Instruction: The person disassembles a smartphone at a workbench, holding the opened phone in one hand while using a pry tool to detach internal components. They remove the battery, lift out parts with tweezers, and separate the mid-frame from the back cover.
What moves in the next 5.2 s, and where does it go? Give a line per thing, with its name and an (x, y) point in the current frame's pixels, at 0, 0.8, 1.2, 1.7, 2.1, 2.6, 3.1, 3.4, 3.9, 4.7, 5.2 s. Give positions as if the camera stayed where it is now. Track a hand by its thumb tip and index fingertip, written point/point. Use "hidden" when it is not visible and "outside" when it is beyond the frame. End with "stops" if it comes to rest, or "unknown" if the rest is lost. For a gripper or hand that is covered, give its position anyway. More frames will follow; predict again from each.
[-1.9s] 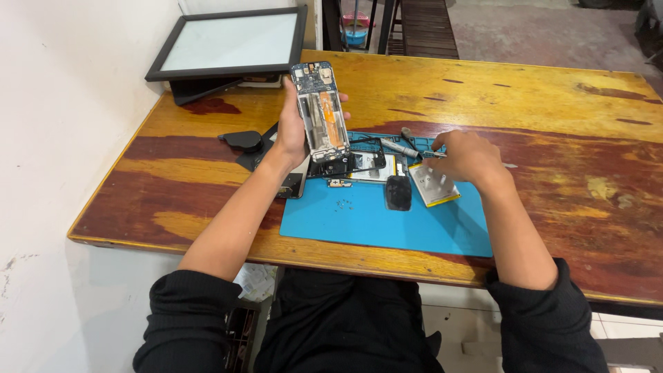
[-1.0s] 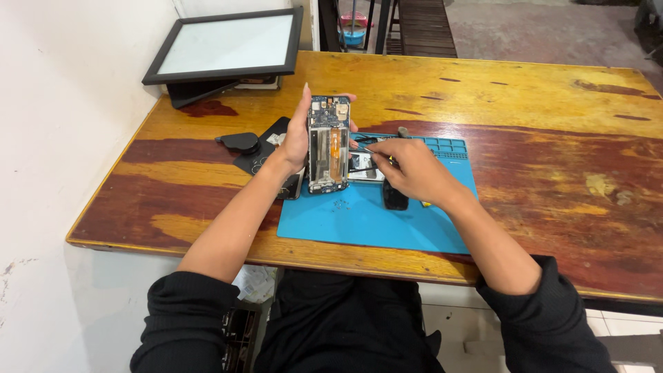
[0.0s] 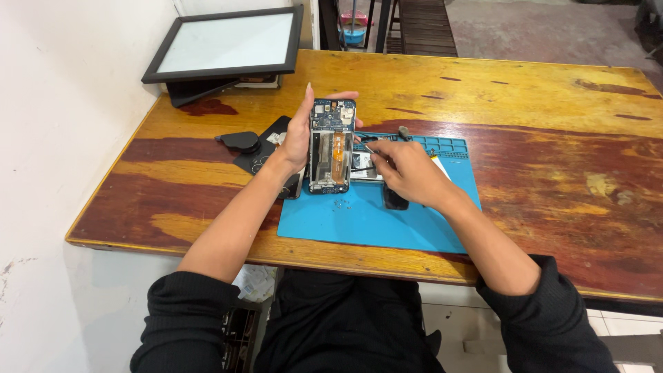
metal tweezers: (380, 154) (381, 152) (381, 150) (381, 149) (382, 149) (381, 148) (381, 148) (382, 148) (384, 148) (389, 143) (389, 142)
left hand: (307, 87)/(357, 94) (311, 89)/(360, 95) (313, 89)/(360, 94) (312, 90)/(360, 95) (325, 96)/(360, 95) (347, 123)/(358, 99) (348, 124)/(356, 108) (349, 126)/(357, 109) (351, 126)/(355, 115) (356, 132)/(360, 105) (358, 133)/(359, 105)
right hand: (374, 157)/(366, 146) (375, 154)/(367, 140) (375, 153)/(367, 138) (376, 152)/(368, 137) (375, 150)/(368, 135) (373, 150)/(365, 135) (372, 150)/(366, 137) (374, 151)/(366, 138) (375, 150)/(370, 134) (380, 143)/(381, 134) (378, 142)/(374, 132)

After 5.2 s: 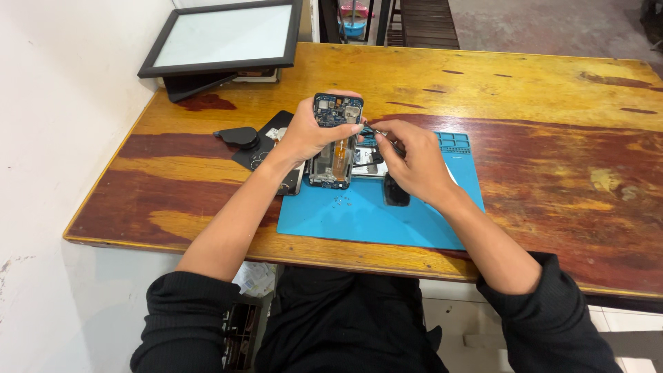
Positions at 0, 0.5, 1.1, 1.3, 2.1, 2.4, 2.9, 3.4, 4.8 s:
metal tweezers: (390, 138) (395, 144) (396, 145) (396, 145) (395, 146) (396, 148) stops
left hand: (358, 128)/(359, 101) (363, 135)/(364, 104) (368, 139)/(371, 110) (368, 138)/(371, 111) (371, 141)/(380, 108) (367, 143)/(376, 112) (367, 142)/(374, 112) (365, 141)/(372, 109) (370, 144)/(379, 111)

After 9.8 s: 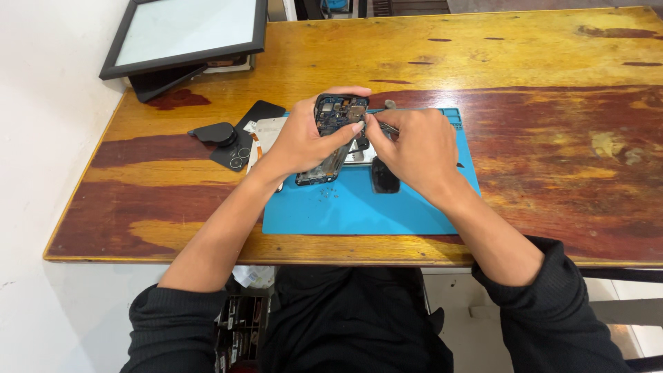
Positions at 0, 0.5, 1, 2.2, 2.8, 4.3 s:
opened smartphone with exposed circuit board: (330, 140) (324, 134) (321, 133) (323, 131) (321, 131) (331, 118)
metal tweezers: (390, 130) (388, 126) (384, 128) (367, 152) stops
left hand: (361, 129)/(367, 97) (350, 117)/(356, 86) (340, 102)/(350, 83) (338, 97)/(348, 90) (330, 90)/(342, 70) (313, 75)/(324, 51)
right hand: (369, 120)/(374, 118) (366, 118)/(374, 118) (364, 121)/(370, 120) (348, 151)/(351, 137) (346, 159)/(355, 153) (350, 155)/(358, 152)

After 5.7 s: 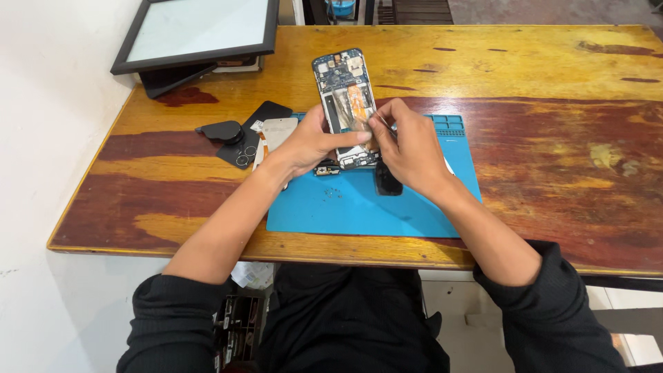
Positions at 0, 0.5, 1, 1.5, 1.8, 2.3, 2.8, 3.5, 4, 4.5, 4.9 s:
opened smartphone with exposed circuit board: (347, 109) (340, 103) (346, 123) stops
metal tweezers: (391, 127) (382, 132) (382, 155) (382, 154) (366, 154) stops
left hand: (362, 135)/(361, 113) (353, 129)/(354, 114) (353, 152)/(358, 134) stops
right hand: (371, 120)/(379, 121) (371, 132)/(378, 133) (369, 160)/(367, 156) (374, 158)/(369, 153) (371, 159)/(365, 156) (371, 158)/(365, 156) (372, 160)/(363, 159) (377, 159)/(364, 157) (372, 159)/(362, 158) stops

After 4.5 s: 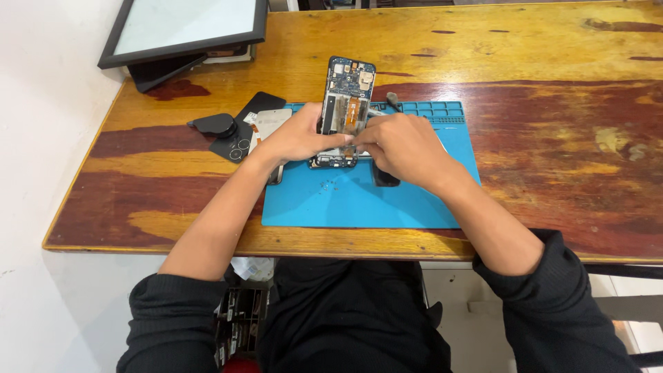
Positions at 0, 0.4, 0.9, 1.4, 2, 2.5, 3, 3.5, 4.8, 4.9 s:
metal tweezers: (360, 146) (364, 148) (366, 147) (365, 148) (369, 147) (384, 140) (385, 138) (379, 144) (378, 142) (370, 148)
left hand: (350, 141)/(355, 126) (351, 140)/(356, 125) (350, 141)/(353, 126) (349, 140)/(352, 127) (351, 139)/(354, 124) (352, 140)/(355, 125) (354, 133)/(357, 123) (350, 126)/(357, 124) stops
right hand: (368, 149)/(359, 147) (367, 151)/(359, 147) (368, 150)/(360, 148) (366, 150)/(357, 148) (369, 153)/(361, 149) (375, 143)/(374, 139) (374, 143)/(375, 137) (365, 151)/(362, 146) (361, 147)/(364, 144) (356, 154)/(361, 151)

